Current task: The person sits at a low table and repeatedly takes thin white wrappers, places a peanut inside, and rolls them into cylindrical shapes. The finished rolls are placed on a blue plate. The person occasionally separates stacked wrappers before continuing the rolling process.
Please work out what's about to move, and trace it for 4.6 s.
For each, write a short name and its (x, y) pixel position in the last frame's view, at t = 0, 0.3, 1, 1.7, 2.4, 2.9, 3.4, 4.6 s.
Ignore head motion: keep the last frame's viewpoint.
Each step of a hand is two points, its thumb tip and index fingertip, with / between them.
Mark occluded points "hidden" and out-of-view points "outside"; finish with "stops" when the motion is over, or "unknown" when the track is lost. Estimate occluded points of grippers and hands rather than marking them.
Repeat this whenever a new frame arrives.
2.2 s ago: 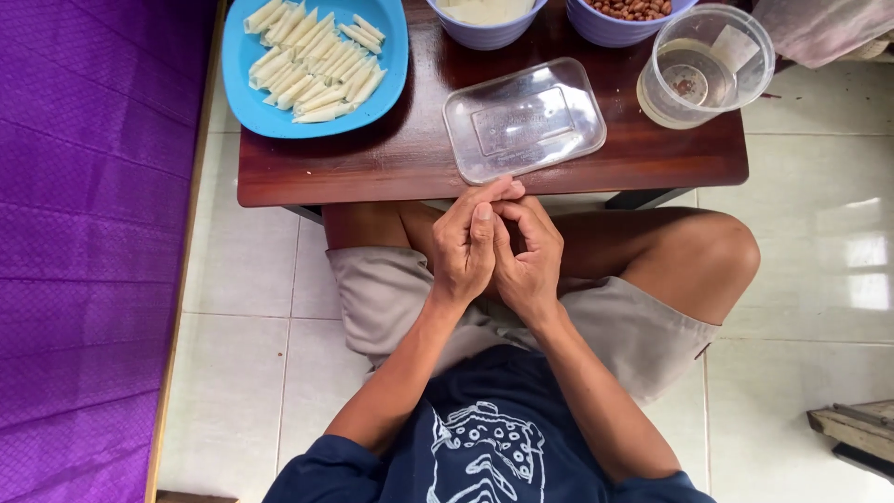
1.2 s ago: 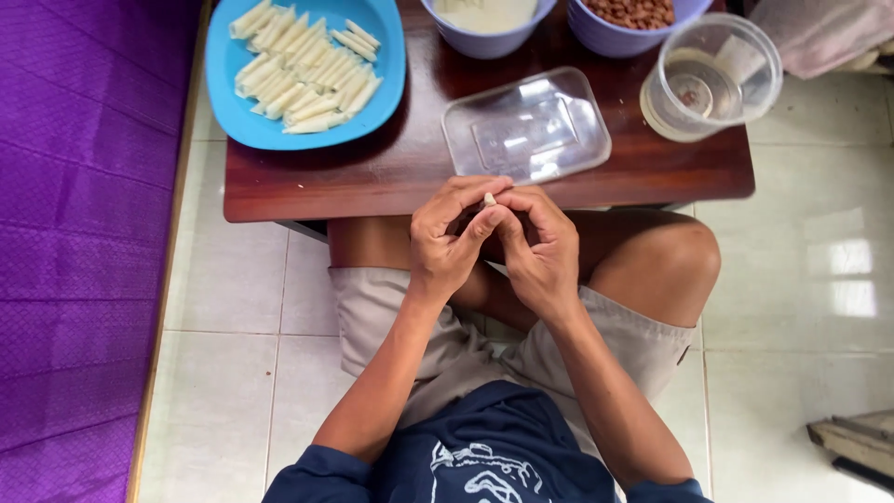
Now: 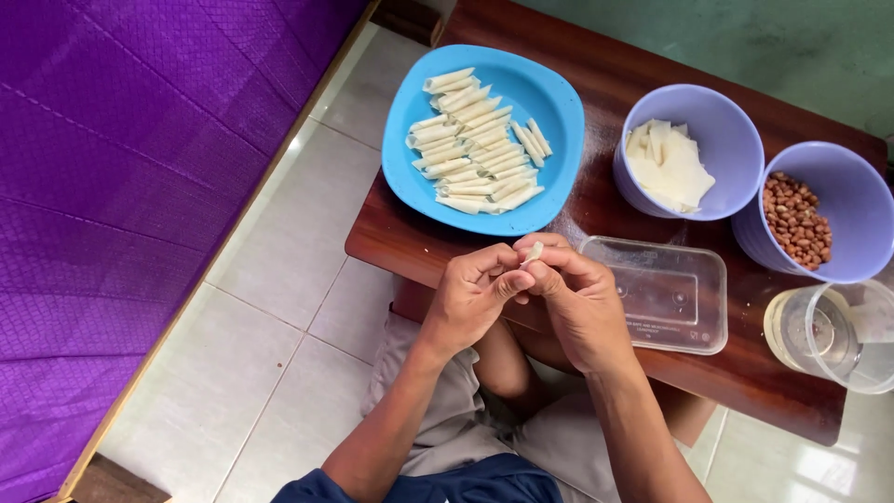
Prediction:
rolled white wrapper: (532, 254) (512, 180) (479, 141) (447, 103) stops
left hand: (534, 275)/(534, 282) (493, 217)/(498, 229) (417, 103)/(420, 88) (418, 95)/(425, 80) (693, 99)/(707, 72) (710, 134)/(723, 102) (708, 142)/(729, 110) (718, 101)/(727, 85)
right hand: (530, 264)/(516, 258) (518, 187)/(513, 182) (428, 85)/(445, 92) (477, 70)/(474, 76) (662, 201)/(666, 167) (726, 148)/(722, 141) (745, 141)/(755, 101) (664, 189)/(665, 176)

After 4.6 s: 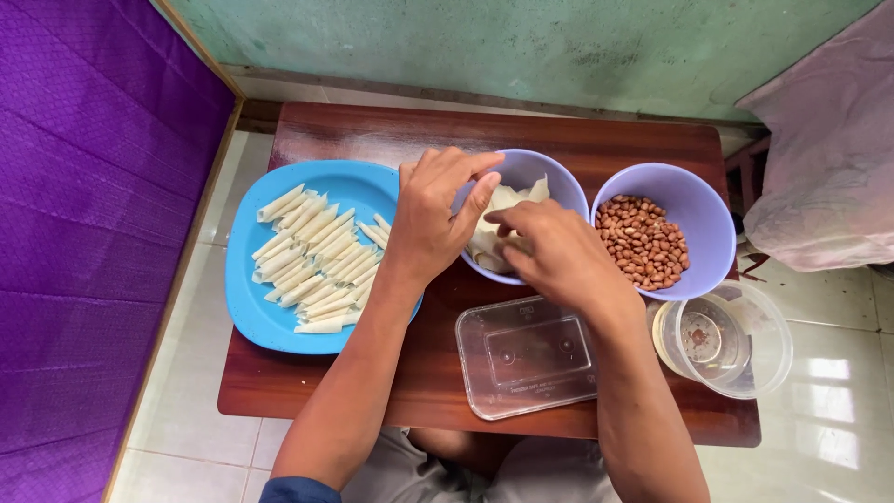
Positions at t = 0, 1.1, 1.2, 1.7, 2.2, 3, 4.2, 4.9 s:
thin white square wrapper: hidden (506, 198) (515, 219) (511, 207) (518, 210) (514, 204) (508, 204) (511, 192)
left hand: (499, 178)/(506, 159) (519, 205)/(520, 197) (512, 195)/(515, 191) (505, 190)/(509, 189) (506, 195)/(510, 191) (511, 183)/(516, 178) (513, 183)/(512, 206) (520, 193)/(518, 189)
right hand: (507, 251)/(506, 237) (525, 208)/(530, 201) (528, 207)/(531, 197) (535, 202)/(533, 194) (524, 207)/(523, 181) (521, 181)/(523, 186) (527, 174)/(519, 169) (536, 170)/(525, 176)

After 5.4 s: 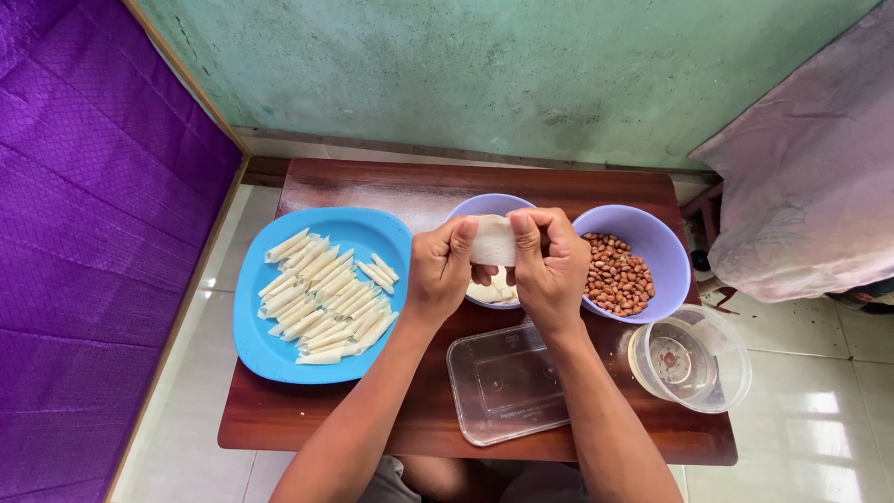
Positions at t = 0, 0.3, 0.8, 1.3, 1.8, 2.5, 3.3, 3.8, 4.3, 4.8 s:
thin white square wrapper: (493, 240) (501, 242) (496, 243) (498, 244) (500, 240) (504, 234) (506, 234) (508, 239) (527, 366) (523, 370)
left hand: (470, 220)/(497, 237) (490, 226)/(503, 224) (488, 228)/(495, 230) (485, 226)/(489, 225) (482, 226)/(484, 222) (488, 230)/(492, 220) (490, 231)/(485, 236) (453, 225)/(469, 276) (488, 353)/(485, 385) (491, 371)/(499, 346)
right hand: (517, 215)/(508, 226) (526, 217)/(512, 239) (514, 214)/(508, 224) (518, 217)/(520, 227) (534, 212)/(524, 206) (502, 217)/(507, 199) (513, 215)/(508, 216) (514, 222)/(514, 230) (538, 393)/(530, 369) (551, 392)/(541, 381)

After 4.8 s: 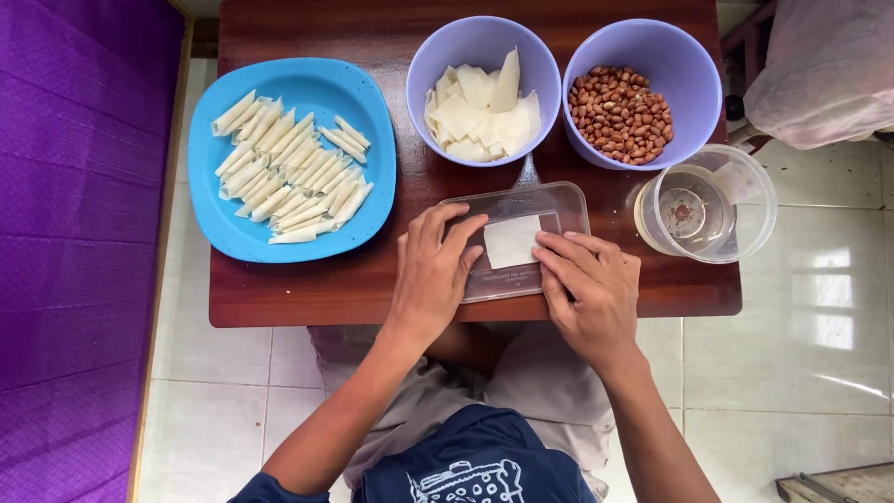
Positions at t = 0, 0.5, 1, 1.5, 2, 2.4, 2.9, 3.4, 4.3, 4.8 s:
thin white square wrapper: (513, 242) (517, 245) (510, 227) (502, 231) (481, 245) (481, 245) (488, 237) (497, 238) stops
clear rectangular plastic lid: (517, 242) (518, 247) (512, 225) (502, 231) (493, 242) (493, 242) (498, 235) (504, 240) (508, 234) (508, 234)
left hand: (479, 246)/(487, 220) (499, 169)/(495, 147) (502, 257)/(486, 203) (495, 282)/(479, 224) (375, 242)/(364, 197) (377, 234)/(358, 194) (482, 255)/(483, 215) (486, 259)/(488, 226) (489, 248)/(482, 199) (487, 249)/(483, 200)
right hand: (542, 261)/(532, 252) (584, 174)/(584, 147) (500, 285)/(527, 223) (499, 296)/(522, 232) (472, 200)/(477, 139) (477, 205)/(476, 153) (496, 253)/(497, 218) (500, 249)/(503, 225) (501, 245)/(506, 199) (498, 246)/(505, 202)

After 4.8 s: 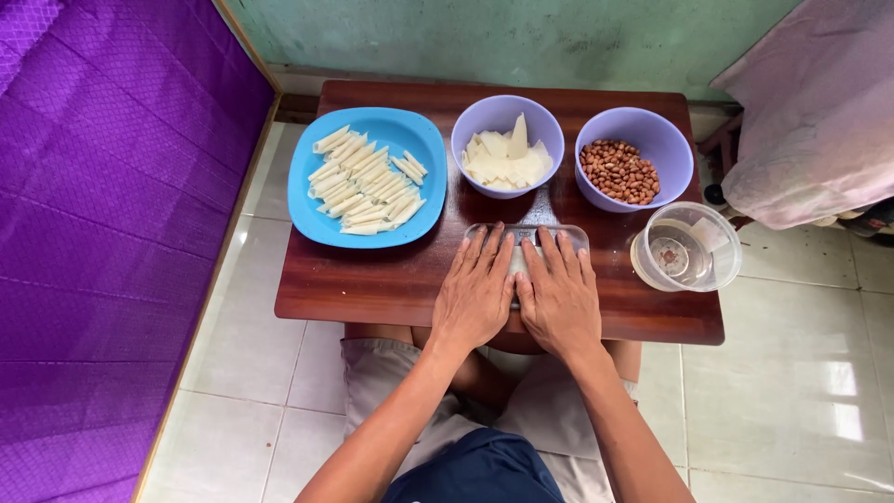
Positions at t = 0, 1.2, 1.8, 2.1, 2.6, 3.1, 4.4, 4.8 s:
thin white square wrapper: (518, 261) (520, 261) (538, 259) (538, 259) (538, 259) (529, 265) (527, 258) (526, 257)
left hand: (510, 274)/(510, 235) (511, 275)/(507, 231) (513, 267)/(513, 230) (565, 202)/(583, 188) (567, 197)/(583, 186) (509, 282)/(513, 278) (515, 278)/(515, 278) (517, 280)/(512, 281)
right hand: (519, 275)/(527, 240) (522, 268)/(535, 234) (555, 258)/(559, 227) (630, 179)/(619, 174) (610, 167)/(606, 165) (536, 284)/(530, 277) (521, 276)/(521, 274) (526, 279)/(526, 274)

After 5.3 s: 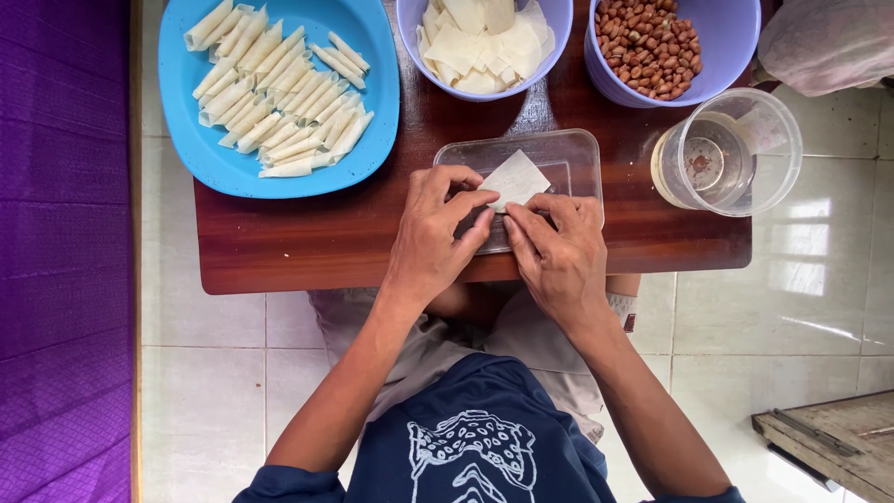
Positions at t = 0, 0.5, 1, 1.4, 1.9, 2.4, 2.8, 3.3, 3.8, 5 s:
left hand: (490, 210)/(497, 200) (501, 214)/(503, 202) (501, 210)/(496, 209) (499, 212)/(501, 197) (498, 209)/(496, 207) (499, 208)/(497, 197) (500, 206)/(493, 206) (500, 204)/(495, 195) (497, 198)/(491, 186) (492, 186)/(486, 181)
right hand: (507, 216)/(506, 205) (508, 210)/(507, 199) (507, 213)/(507, 207) (507, 211)/(507, 205) (508, 210)/(508, 208) (510, 202)/(510, 201) (512, 202)/(515, 203) (508, 198)/(504, 192) (505, 195)/(502, 188) (501, 182)/(501, 183)

